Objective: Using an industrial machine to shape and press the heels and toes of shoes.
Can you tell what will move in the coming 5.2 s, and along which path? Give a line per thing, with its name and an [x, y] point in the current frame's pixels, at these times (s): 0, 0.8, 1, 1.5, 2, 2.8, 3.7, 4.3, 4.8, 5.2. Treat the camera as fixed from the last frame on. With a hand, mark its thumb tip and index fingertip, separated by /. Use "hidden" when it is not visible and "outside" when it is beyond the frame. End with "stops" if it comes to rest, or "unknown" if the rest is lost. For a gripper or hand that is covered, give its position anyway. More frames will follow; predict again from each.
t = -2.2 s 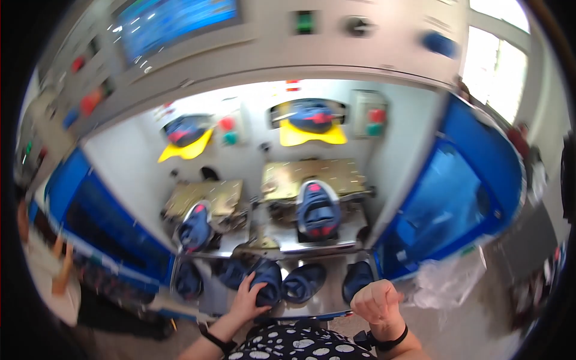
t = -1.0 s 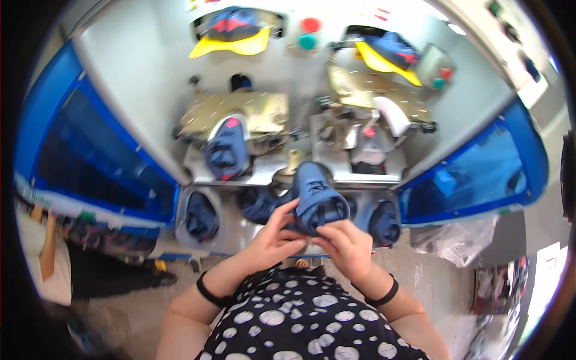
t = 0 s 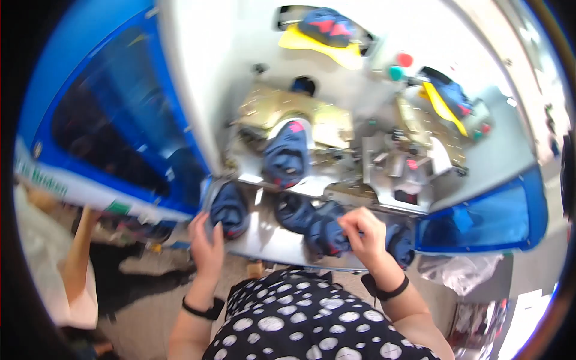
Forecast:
navy shoe upper: [449, 94] [444, 171] [419, 195] [411, 182] [413, 179] [413, 179] [413, 187] stops
navy shoe upper: [287, 154] [287, 154] [287, 154] [287, 154] [287, 154] [287, 154] [287, 154] [268, 201] [248, 194] [244, 194]
navy shoe upper: [365, 235] [365, 235] [365, 235] [365, 235] [365, 235] [365, 235] [365, 235] [389, 240] [471, 124] [445, 91]
left hand: [217, 225]/[207, 215] [336, 250]/[335, 249] [376, 235]/[376, 234] [406, 191]/[404, 201] [405, 187]/[399, 198] [398, 190]/[395, 203] [338, 225]/[333, 231] [269, 213]/[274, 224] [248, 197]/[252, 206] [242, 189]/[249, 193]
right hand: [348, 220]/[351, 220] [438, 199]/[445, 199] [412, 224]/[420, 220] [410, 206]/[414, 202] [413, 205]/[415, 198] [408, 192]/[414, 177] [381, 242]/[385, 236] [394, 257]/[402, 246] [474, 151]/[483, 140] [465, 124]/[474, 116]

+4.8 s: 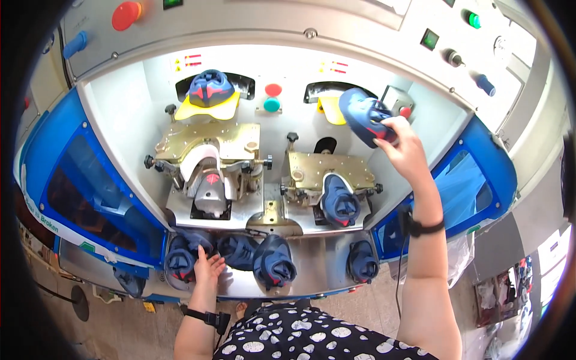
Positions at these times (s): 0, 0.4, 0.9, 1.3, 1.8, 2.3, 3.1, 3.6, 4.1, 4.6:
navy shoe upper: [198, 243] [198, 244] [196, 241] [173, 255] [180, 247] [177, 254] stops
navy shoe upper: [211, 88] [211, 88] [211, 88] [211, 88] [211, 88] [211, 88] [198, 208] [206, 196] stops
navy shoe upper: [367, 117] [342, 97] stops
left hand: [198, 245]/[208, 253] [196, 240]/[204, 243] [201, 247]/[203, 252] [184, 277]/[178, 282] [187, 248]/[176, 246] [178, 271]/[170, 271] [186, 234]/[201, 236] [196, 214]/[206, 217] [196, 212]/[206, 214] [200, 217]/[211, 220]
right hand: [379, 142]/[386, 126] [378, 119]/[384, 107] [394, 149]/[393, 135] [305, 250]/[299, 252] [284, 259]/[278, 261] [261, 197]/[251, 188] [199, 237]/[201, 230] [203, 218]/[209, 213] [201, 218]/[207, 210] [197, 210]/[199, 189]

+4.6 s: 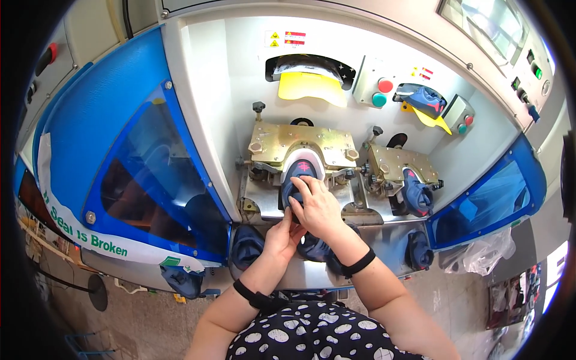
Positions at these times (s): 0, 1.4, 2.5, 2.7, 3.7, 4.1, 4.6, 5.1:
navy shoe upper: hidden hidden hidden hidden [528, 270] [418, 266] [348, 255] [349, 237]
navy shoe upper: hidden hidden hidden hidden [517, 295] [451, 271] [394, 269] [382, 252]
left hand: [286, 208]/[296, 210] [344, 247]/[341, 252] [372, 251]/[369, 254] [376, 250]/[372, 253] [401, 264]/[400, 259] [394, 264]/[394, 235] [329, 253]/[331, 247] [318, 243]/[313, 241]
right hand: [292, 201]/[296, 177] [504, 255]/[499, 256] [465, 237]/[465, 234] [470, 237]/[469, 233] [496, 274]/[501, 262] [442, 265]/[441, 253] [404, 265]/[404, 254] [385, 275]/[382, 261]

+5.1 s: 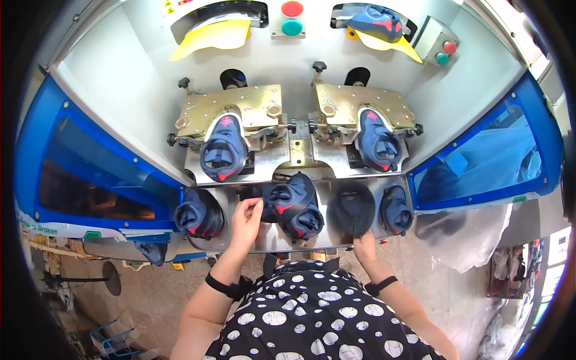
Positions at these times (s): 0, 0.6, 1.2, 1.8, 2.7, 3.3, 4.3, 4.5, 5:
navy shoe upper: [378, 140] [378, 140] [378, 140] [378, 140] [378, 140] [378, 140] [378, 140] [383, 200] [370, 207]
navy shoe upper: [291, 196] [280, 200] [288, 197] [206, 79] [213, 22] stops
navy shoe upper: [351, 210] [345, 188] stops
left hand: [261, 203]/[259, 200] [240, 218]/[241, 217] [216, 234]/[218, 231] [214, 233]/[216, 231] [217, 236]/[218, 234] [257, 237]/[261, 236] [327, 224]/[329, 221] [340, 218]/[341, 203] [362, 222]/[359, 215]
right hand: [354, 237]/[351, 221] [319, 203]/[310, 201] [276, 210]/[281, 199] [227, 127]/[216, 103] [281, 80]/[279, 64] [333, 240]/[334, 246] [441, 274]/[447, 263] [386, 217]/[404, 189] [379, 227]/[390, 203]

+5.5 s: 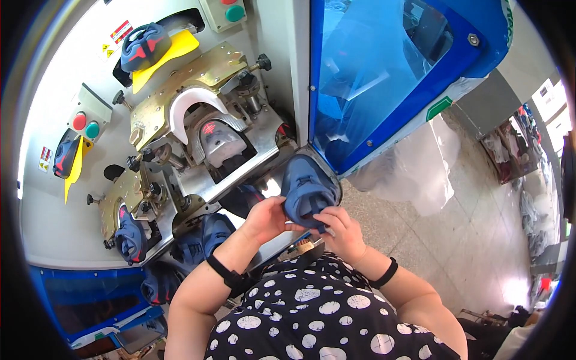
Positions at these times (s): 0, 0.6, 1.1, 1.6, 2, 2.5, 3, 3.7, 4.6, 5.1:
navy shoe upper: [308, 191] [313, 186] [294, 202] stops
navy shoe upper: [145, 47] [145, 47] [145, 47] [146, 61] [221, 176] [220, 146] [220, 142] [216, 141] [218, 143] [215, 147]
left hand: [283, 197]/[300, 197] [274, 222]/[279, 222] [229, 251]/[232, 243] [221, 269]/[226, 261] [227, 224]/[243, 216] [224, 169]/[241, 168] [220, 161]/[239, 162] [220, 165]/[242, 169] [220, 168]/[246, 175] [211, 201]/[227, 200]
right hand: [318, 232]/[318, 216] [326, 203]/[324, 187] [197, 122]/[186, 101] [147, 81]/[161, 67] [238, 210]/[247, 203] [232, 173]/[238, 166] [232, 164]/[239, 158] [206, 159]/[207, 149] [211, 161]/[213, 155] [223, 176]/[215, 168]

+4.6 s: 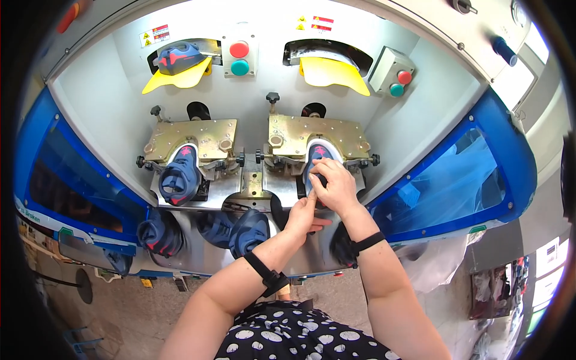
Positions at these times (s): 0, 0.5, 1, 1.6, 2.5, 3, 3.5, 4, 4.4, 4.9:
navy shoe upper: [180, 175] [180, 175] [184, 223] [192, 230] [209, 232] [307, 208] [300, 227] [361, 239] stops
navy shoe upper: [249, 232] [249, 232] [249, 235] [362, 104] [331, 58] stops
left hand: [314, 186]/[320, 203] [287, 205]/[292, 212] [204, 244]/[205, 253] [197, 242]/[193, 242] [197, 248]/[198, 243] [269, 242]/[282, 238] [288, 233]/[296, 232] [305, 242]/[310, 245] [299, 243]/[303, 245] [246, 232]/[251, 234]
right hand: [313, 177]/[316, 174] [315, 194]/[314, 184] [260, 264]/[260, 254] [361, 143]/[390, 128] [368, 113]/[380, 99] [302, 251]/[312, 225] [317, 276]/[335, 260] [362, 262]/[369, 254] [353, 268]/[365, 258] [289, 234]/[290, 225]

